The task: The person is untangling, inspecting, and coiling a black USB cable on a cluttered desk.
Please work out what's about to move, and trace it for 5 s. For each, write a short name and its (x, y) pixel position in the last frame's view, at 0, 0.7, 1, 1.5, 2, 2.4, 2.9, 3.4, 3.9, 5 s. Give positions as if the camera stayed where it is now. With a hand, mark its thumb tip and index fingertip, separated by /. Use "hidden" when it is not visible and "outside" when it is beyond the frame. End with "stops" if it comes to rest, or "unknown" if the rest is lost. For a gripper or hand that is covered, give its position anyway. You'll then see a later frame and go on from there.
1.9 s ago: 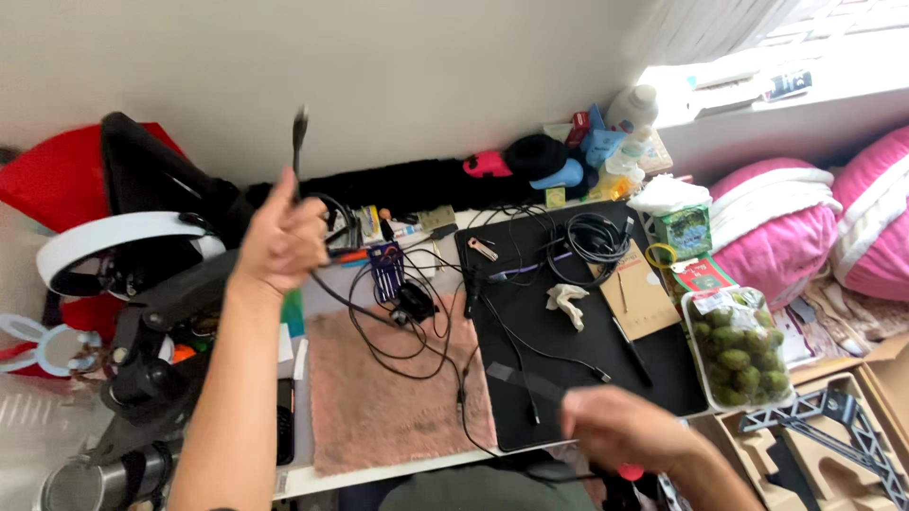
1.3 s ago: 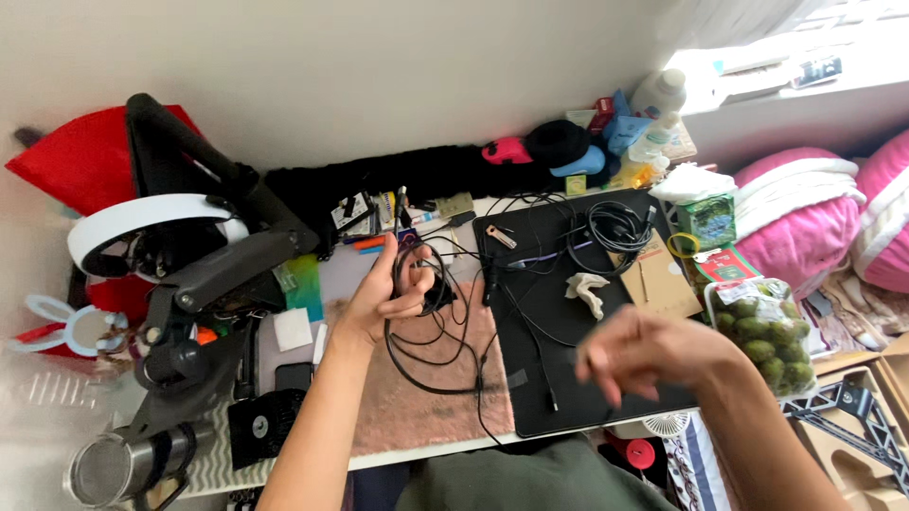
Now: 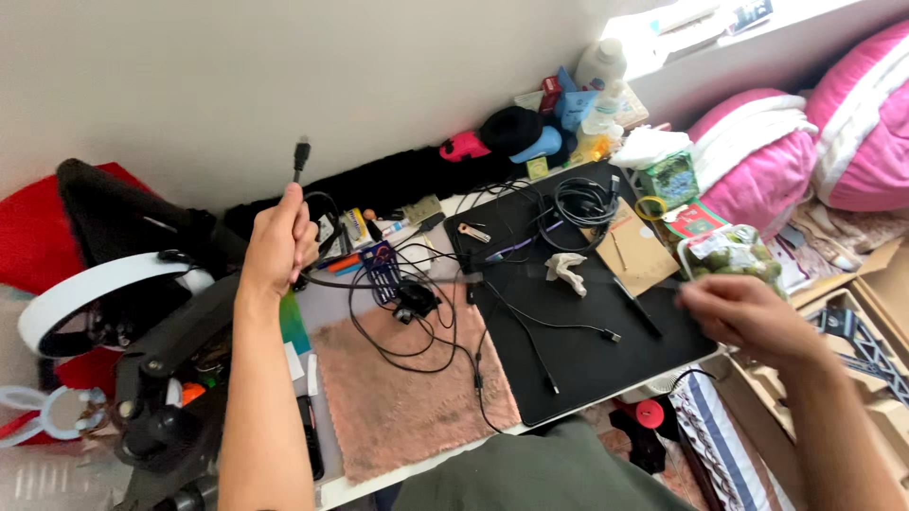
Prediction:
thick black USB cable: (330, 244) (458, 273) (452, 301) (421, 314) (439, 226) (451, 127) (475, 283) (461, 279) (465, 272) (341, 261)
left hand: (294, 181)/(301, 237) (431, 261)/(426, 300) (465, 301)/(442, 333) (406, 255)/(383, 261) (273, 118)/(251, 147) (309, 140)/(350, 178) (421, 255)/(418, 283) (419, 270)/(404, 317) (460, 287)/(481, 280) (387, 243)/(370, 201)
right hand: (685, 293)/(677, 306) (593, 231)/(577, 224) (601, 226)/(601, 220) (647, 327)/(663, 374) outside (651, 304)/(652, 309) (551, 318)/(537, 320) (618, 280)/(606, 271) (715, 254)/(715, 251) (608, 313)/(598, 307)

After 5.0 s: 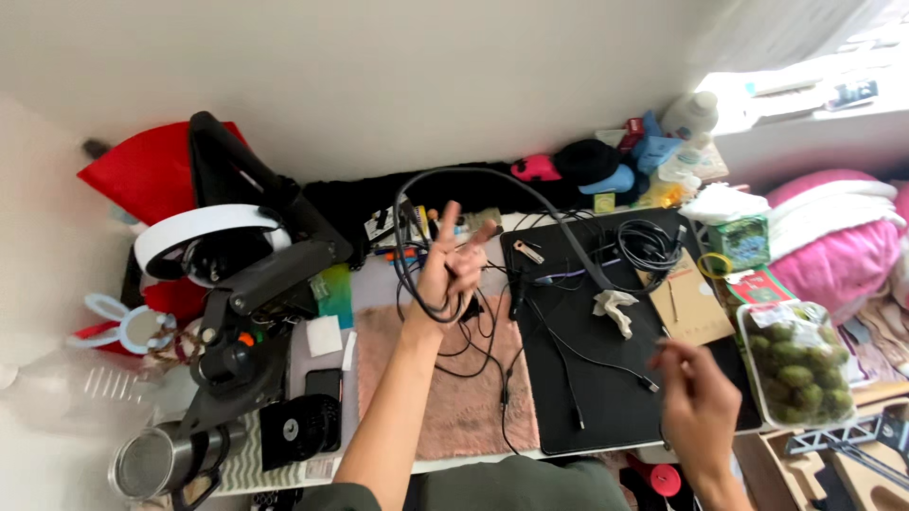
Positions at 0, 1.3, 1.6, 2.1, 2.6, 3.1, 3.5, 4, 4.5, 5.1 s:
thick black USB cable: (419, 248) (447, 326) (402, 266) (428, 256) (497, 317) (471, 286) (453, 274) (400, 244) (505, 325) (517, 339)
left hand: (463, 241)/(454, 200) (471, 250)/(490, 233) (402, 210)/(440, 193) (415, 194)/(459, 202) (578, 287)/(590, 251) (477, 215)/(507, 249) (473, 212)/(493, 244) (384, 188)/(427, 195) (565, 300)/(569, 319) (569, 325)/(574, 338)
right hand: (668, 356)/(658, 347) (596, 371)/(591, 374) (640, 413)/(636, 432) (632, 453)/(587, 429) (571, 272)/(580, 280) (546, 333)/(558, 347) (558, 353)/(567, 369) (577, 386)/(566, 357) (538, 268)/(560, 277) (548, 278)/(567, 287)

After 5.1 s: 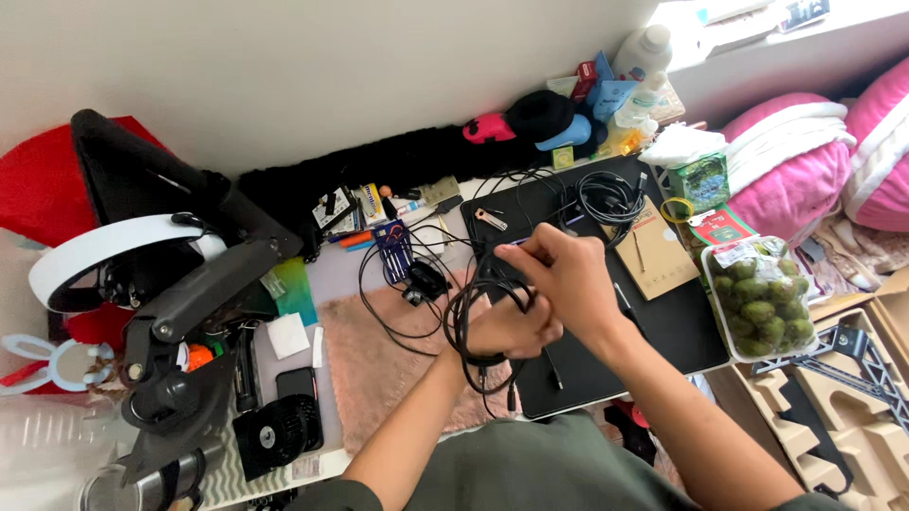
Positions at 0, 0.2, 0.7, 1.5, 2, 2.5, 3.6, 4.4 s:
thick black USB cable: (480, 319) (477, 321) (488, 324) (479, 307) (500, 305) (429, 298) (438, 291) (433, 306)
left hand: (533, 295)/(539, 309) (563, 309)/(540, 338) (524, 297)/(527, 297) (469, 264)/(475, 299) (437, 252)/(482, 271) (380, 258)/(410, 248) (379, 252)/(412, 285) (356, 270)/(391, 307)
right hand: (503, 254)/(524, 261) (512, 254)/(529, 260) (498, 311)/(482, 271) (479, 262)/(474, 257) (502, 243)/(486, 245) (549, 251)/(554, 248) (453, 311)/(444, 302) (485, 312)/(495, 341)

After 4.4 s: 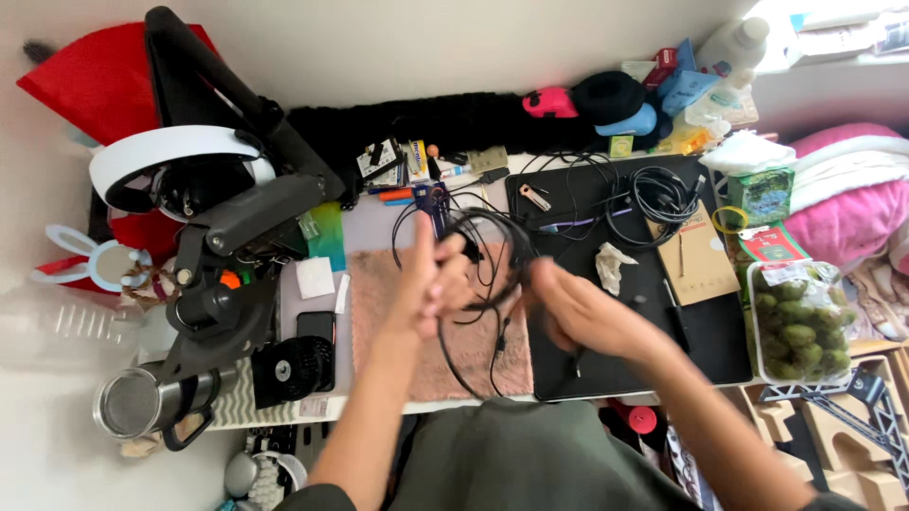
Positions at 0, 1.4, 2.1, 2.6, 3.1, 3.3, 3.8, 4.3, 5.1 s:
thick black USB cable: (483, 267) (508, 243) (442, 232) (483, 275) (503, 300) (514, 300) (518, 308) (542, 349) (532, 342)
left hand: (411, 217)/(440, 261) (476, 214)/(508, 257) (402, 187)/(393, 234) (442, 227)/(431, 276) (466, 248)/(455, 295) (482, 247)/(496, 300) (491, 260)/(477, 307) (541, 311)/(514, 333) (534, 309)/(509, 336)
right hand: (536, 281)/(538, 313) (497, 292)/(509, 304) (620, 283)/(623, 284) (560, 281)/(531, 253) (530, 286)/(514, 281) (556, 265)/(529, 241) (533, 239)/(528, 234) (508, 247)/(479, 237) (532, 294)/(526, 309)

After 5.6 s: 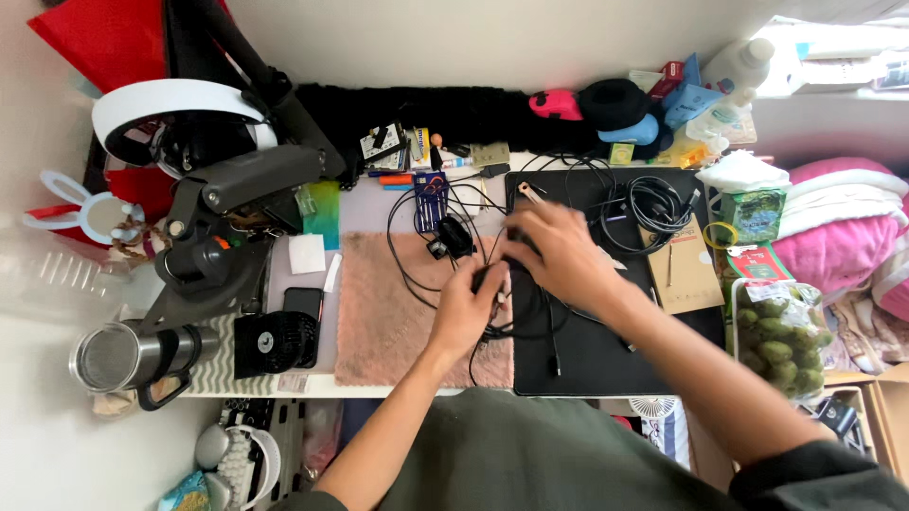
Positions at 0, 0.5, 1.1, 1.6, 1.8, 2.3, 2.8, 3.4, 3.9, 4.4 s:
thick black USB cable: (517, 295) (508, 294) (520, 306) (505, 262) (502, 265) (508, 266) (509, 259) (525, 272) (517, 279) (519, 285)
left hand: (504, 266)/(502, 287) (502, 273)/(492, 297) (533, 285)/(521, 297) (492, 252)/(485, 269) (481, 253)/(494, 267) (504, 255)/(498, 271) (503, 254)/(497, 268) (509, 262)/(504, 284) (505, 255)/(508, 275) (514, 257)/(514, 278)
right hand: (508, 244)/(508, 234) (552, 272)/(537, 262) (542, 275)/(519, 274) (523, 294)/(541, 277) (538, 288)/(534, 279) (543, 279)/(528, 279) (522, 284)/(524, 266) (547, 276)/(561, 241) (557, 246)/(542, 238) (552, 251)/(541, 240)

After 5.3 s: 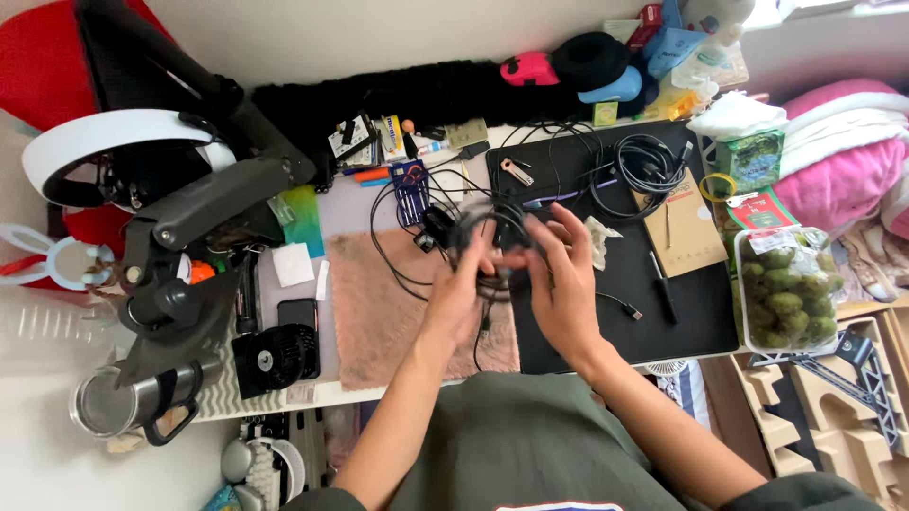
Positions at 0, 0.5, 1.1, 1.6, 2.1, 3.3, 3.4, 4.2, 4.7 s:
thick black USB cable: (491, 250) (478, 248) (503, 269) (502, 285) (508, 291) (500, 282) (501, 282) (490, 280) (485, 279)
left hand: (491, 238)/(503, 277) (474, 224)/(493, 263) (511, 278)/(497, 316) (506, 262)/(488, 263) (487, 229)/(494, 274) (466, 230)/(475, 278) (469, 230)/(481, 278) (429, 227)/(476, 262) (421, 240)/(457, 273)
right hand: (541, 252)/(532, 221) (498, 294)/(505, 286) (508, 280)/(522, 234) (551, 235)/(518, 266) (517, 235)/(516, 271) (522, 235)/(534, 269) (522, 238)/(536, 264) (532, 230)/(511, 225) (533, 244)/(515, 230)

